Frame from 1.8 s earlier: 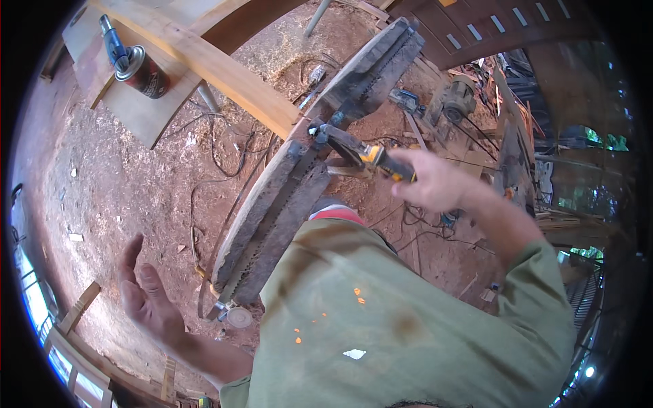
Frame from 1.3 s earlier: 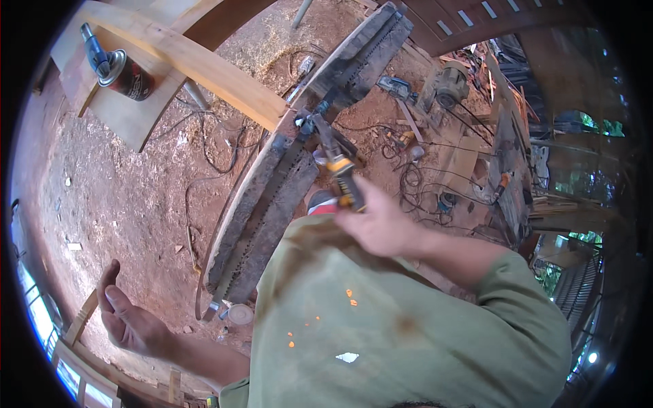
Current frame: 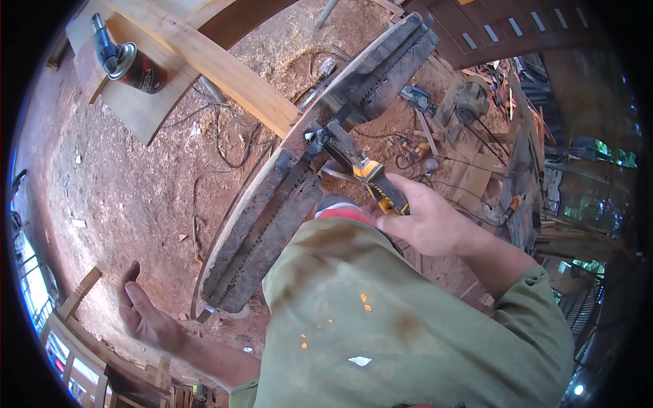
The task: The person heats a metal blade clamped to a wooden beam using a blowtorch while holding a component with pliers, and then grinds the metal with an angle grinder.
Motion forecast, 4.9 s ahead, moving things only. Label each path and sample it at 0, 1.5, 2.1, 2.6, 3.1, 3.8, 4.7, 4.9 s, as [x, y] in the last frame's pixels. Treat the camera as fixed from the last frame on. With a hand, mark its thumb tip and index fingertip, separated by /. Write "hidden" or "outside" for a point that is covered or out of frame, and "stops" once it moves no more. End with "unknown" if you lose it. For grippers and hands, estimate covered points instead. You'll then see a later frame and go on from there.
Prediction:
yellow and black pliers: [369, 171] [363, 200] [376, 177] [352, 198] [350, 195] [364, 198] [349, 194] [377, 174]
left hand: [127, 286]/[128, 267] [117, 272]/[121, 255] [119, 279]/[123, 262] [110, 269]/[115, 252] unknown
right hand: [377, 223]/[357, 194] [371, 244]/[351, 207] [393, 201]/[383, 185] [348, 236]/[344, 216] [347, 243]/[344, 226] [365, 247]/[352, 206] [342, 239]/[338, 217] [384, 215]/[374, 197]

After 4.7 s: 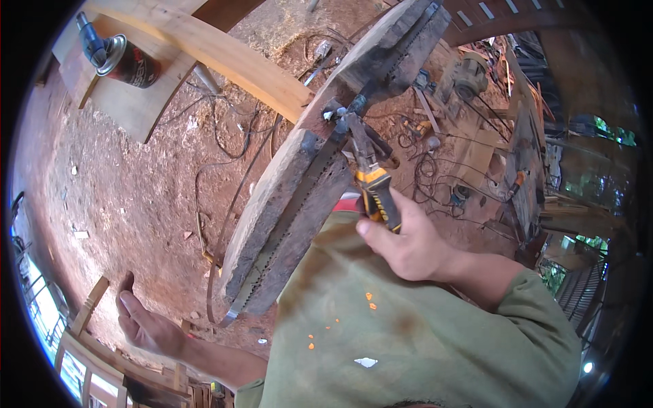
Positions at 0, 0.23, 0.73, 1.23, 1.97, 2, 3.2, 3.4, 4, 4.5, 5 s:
yellow and black pliers: [371, 176] [397, 154] [399, 192] [375, 187] [376, 178] [371, 184] [382, 195] [378, 191] [393, 165] [398, 139] [398, 111]
left hand: [121, 296]/[123, 277] [113, 291]/[115, 272] [104, 279]/[108, 263] [111, 274]/[114, 256] [106, 280]/[109, 263] [104, 282]/[107, 264] [102, 268]/[106, 251] [104, 268]/[107, 254] [111, 288]/[113, 270] [136, 321]/[134, 303] [189, 370]/[183, 356]
right hand: [368, 224]/[360, 201] [408, 196]/[395, 178] [397, 236]/[385, 204] [375, 232]/[365, 201] [375, 223]/[365, 198] [375, 223]/[364, 198] [388, 234]/[370, 197] [386, 234]/[366, 193] [407, 215]/[385, 170] [407, 186]/[395, 171] [419, 146]/[413, 139]

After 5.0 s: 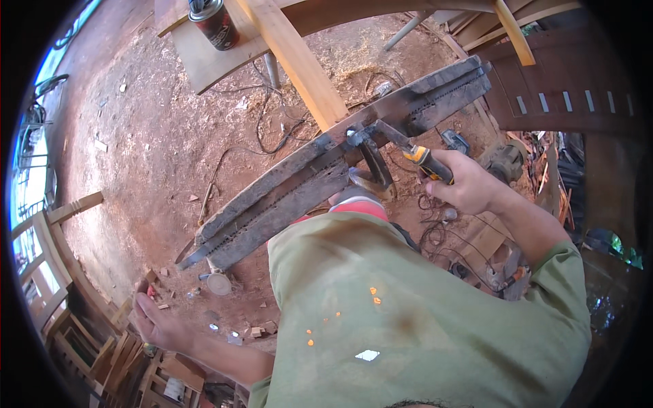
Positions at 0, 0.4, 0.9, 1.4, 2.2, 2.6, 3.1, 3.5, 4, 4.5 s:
yellow and black pliers: [417, 154] [396, 172] [416, 155] [388, 174] [404, 171] [400, 170] [404, 156] [399, 176] [387, 184] [388, 187]
left hand: [136, 295]/[138, 282] [104, 247]/[108, 235] [105, 245]/[109, 232] [125, 269]/[128, 256] [94, 231]/[100, 218] [103, 241]/[107, 227] [99, 206]/[104, 194] [100, 215]/[104, 204] [100, 204]/[105, 192] [110, 211]/[115, 199]
right hand: [425, 190]/[423, 183] [367, 214]/[371, 211] [424, 202]/[419, 185] [406, 211]/[404, 193] [405, 208]/[404, 198] [406, 206]/[401, 194] [398, 216]/[397, 196] [393, 227]/[399, 199] [371, 229]/[377, 203] [377, 225]/[381, 205]

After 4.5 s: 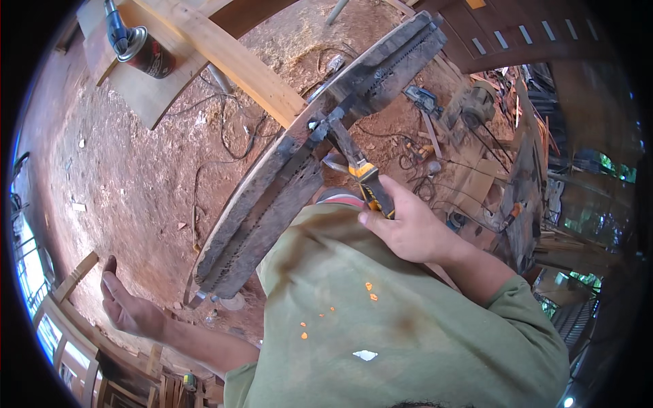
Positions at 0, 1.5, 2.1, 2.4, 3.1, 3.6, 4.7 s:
yellow and black pliers: [363, 171] [368, 158] [363, 163] [383, 137] [364, 157] [358, 178] [339, 193]
left hand: [105, 276]/[106, 262] [96, 278]/[96, 265] [100, 274]/[100, 261] [99, 273]/[99, 259] [102, 287]/[103, 274] [104, 287]/[104, 275] [81, 254]/[84, 239]
right hand: [361, 213]/[360, 191] [365, 215]/[358, 190] [361, 212]/[358, 188] [400, 178]/[393, 157] [366, 214]/[362, 180] [356, 223]/[353, 202] [371, 229]/[352, 204]

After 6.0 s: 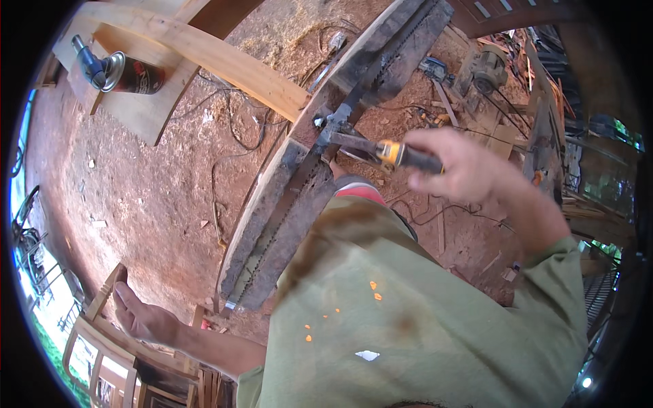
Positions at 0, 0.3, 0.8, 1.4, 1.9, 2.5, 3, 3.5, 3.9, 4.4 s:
yellow and black pliers: [391, 153] [374, 179] [378, 177] [382, 173] [370, 181] [366, 186] [381, 175] [369, 191] [394, 184] [382, 153]
left hand: [117, 285]/[116, 272] [113, 299]/[112, 284] [112, 298]/[110, 284] [121, 299]/[119, 285] [121, 299]/[120, 285] [120, 296]/[119, 283] [124, 298]/[122, 286] [124, 287]/[124, 274] [118, 284]/[117, 270] [123, 290]/[122, 276]
right hand: [414, 187]/[409, 172] [380, 227]/[369, 196] [389, 224]/[375, 189] [386, 211]/[373, 185] [367, 227]/[357, 198] [366, 234]/[356, 197] [393, 211]/[381, 190] [366, 242]/[358, 207] [391, 236]/[381, 195] [380, 206]/[382, 141]

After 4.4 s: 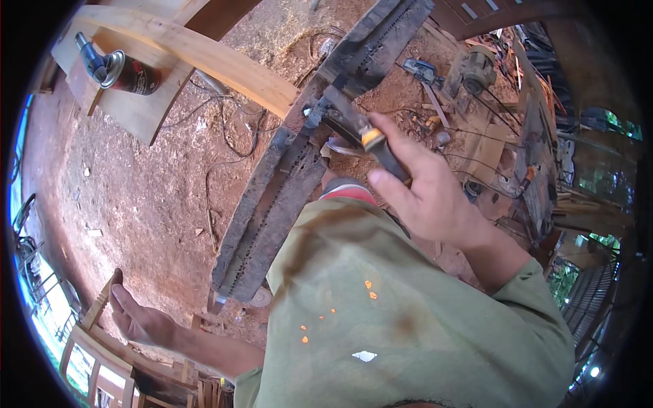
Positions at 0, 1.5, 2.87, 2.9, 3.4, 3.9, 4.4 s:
yellow and black pliers: [371, 138] [430, 39] [435, 38] [436, 40] [451, 42] [445, 43] [428, 48]
left hand: [114, 287]/[114, 273] [191, 339]/[188, 339] [317, 276]/[323, 279] [319, 277]/[325, 279] [341, 288]/[348, 291] [328, 282]/[335, 285] [258, 254]/[263, 253]
right hand: [373, 190]/[371, 127] [415, 65]/[411, 48] [434, 64]/[425, 47] [434, 65]/[426, 48] [440, 70]/[430, 56] [435, 68]/[430, 59] [412, 72]/[414, 51]

